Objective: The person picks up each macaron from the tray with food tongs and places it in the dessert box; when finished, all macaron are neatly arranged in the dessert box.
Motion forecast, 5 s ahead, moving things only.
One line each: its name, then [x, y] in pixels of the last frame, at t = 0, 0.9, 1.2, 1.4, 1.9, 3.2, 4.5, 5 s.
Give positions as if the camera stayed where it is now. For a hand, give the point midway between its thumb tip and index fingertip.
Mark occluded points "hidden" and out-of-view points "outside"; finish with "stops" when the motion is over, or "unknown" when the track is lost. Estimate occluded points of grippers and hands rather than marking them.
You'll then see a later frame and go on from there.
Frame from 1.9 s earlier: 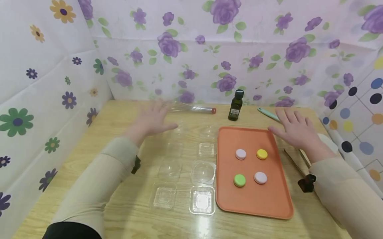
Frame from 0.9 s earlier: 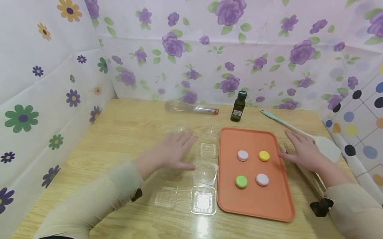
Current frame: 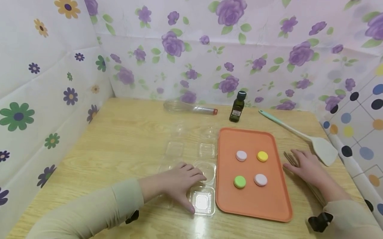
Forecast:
metal food tongs: [308, 181] [310, 183] [309, 179] [306, 175] [303, 176] [309, 189] [258, 192] [251, 194]
pale lilac macaron: [260, 179] [260, 179] [260, 179] [260, 179] [260, 179] [260, 179] [214, 194] [207, 197]
right hand: [282, 155] [291, 159] [287, 156] [283, 154] [270, 165] [264, 182] [222, 193] [216, 197]

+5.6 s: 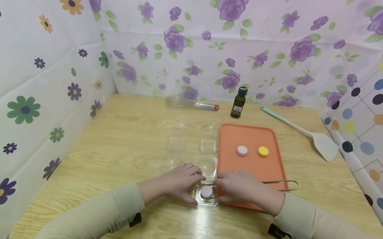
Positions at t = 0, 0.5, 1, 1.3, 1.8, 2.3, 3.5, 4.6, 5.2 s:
metal food tongs: [251, 188] [251, 189] [258, 189] [266, 189] [285, 183] [293, 184] [287, 185] [274, 167] [260, 154]
green macaron: [240, 176] [240, 176] [240, 176] [240, 176] [240, 176] [240, 176] [241, 175] [231, 157] [221, 143]
left hand: [199, 189] [199, 189] [198, 189] [198, 190] [198, 187] [201, 175] [204, 138] stops
right hand: [216, 191] [216, 192] [218, 191] [225, 187] [241, 179] [249, 175] [245, 178] [236, 159] [225, 146]

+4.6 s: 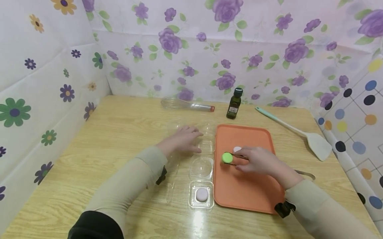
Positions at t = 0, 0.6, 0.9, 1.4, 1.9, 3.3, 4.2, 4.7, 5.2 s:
metal food tongs: [270, 167] [256, 155] [252, 152] [245, 148] [242, 148] [247, 148] [266, 151] [275, 155] [285, 161]
green macaron: [227, 158] [217, 145] [214, 142] [209, 141] [206, 142] stops
left hand: [200, 142] [200, 141] [201, 141] [200, 141] [201, 141] [200, 141] [182, 137] [172, 138] [170, 139]
right hand: [232, 160] [221, 147] [217, 146] [212, 144] [210, 145] [214, 143] [230, 144] [238, 146] [246, 152]

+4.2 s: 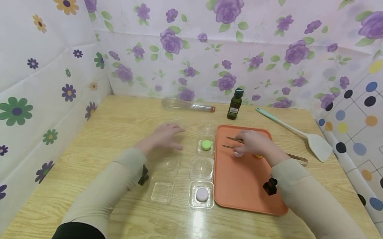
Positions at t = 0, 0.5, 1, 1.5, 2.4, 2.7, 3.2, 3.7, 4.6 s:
metal food tongs: [266, 152] [275, 156] [285, 162] [280, 162] [274, 158] [260, 151] [240, 145] [222, 144] [206, 144]
pale pink macaron: [238, 153] [238, 153] [238, 153] [238, 151] [233, 145] [221, 140] [202, 137] [186, 137] [174, 141]
left hand: [182, 138] [173, 138] stops
right hand: [231, 145] [238, 147] [246, 152] [242, 156] [237, 148] [224, 144] [207, 139] [192, 139] [180, 144]

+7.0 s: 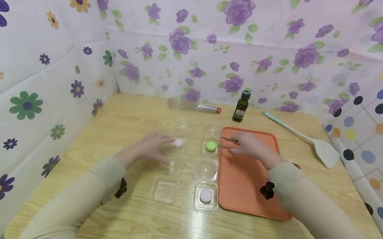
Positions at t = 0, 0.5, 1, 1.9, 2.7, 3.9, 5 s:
metal food tongs: [259, 155] [284, 162] [295, 168] [307, 175] [278, 161] [222, 175] [207, 179]
yellow macaron: [265, 156] [265, 156] [265, 156] [262, 155] [235, 150] [182, 180] [168, 189]
left hand: [171, 150] [167, 161] [163, 177] [163, 187] stops
right hand: [225, 146] [248, 149] [259, 153] [267, 160] [241, 153] [191, 178] [178, 185]

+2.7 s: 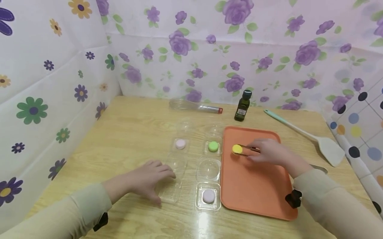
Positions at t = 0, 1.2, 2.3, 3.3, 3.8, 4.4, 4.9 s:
metal food tongs: [281, 160] [225, 175] [210, 179] [228, 172] [250, 171] [283, 172] [303, 173]
yellow macaron: [237, 149] [184, 181] [172, 189] stops
left hand: [167, 188] [168, 187] [168, 187] [168, 187] [167, 186] [172, 178] [184, 170]
right hand: [243, 153] [194, 178] [181, 185] [195, 174] [215, 167] [249, 157] [270, 156]

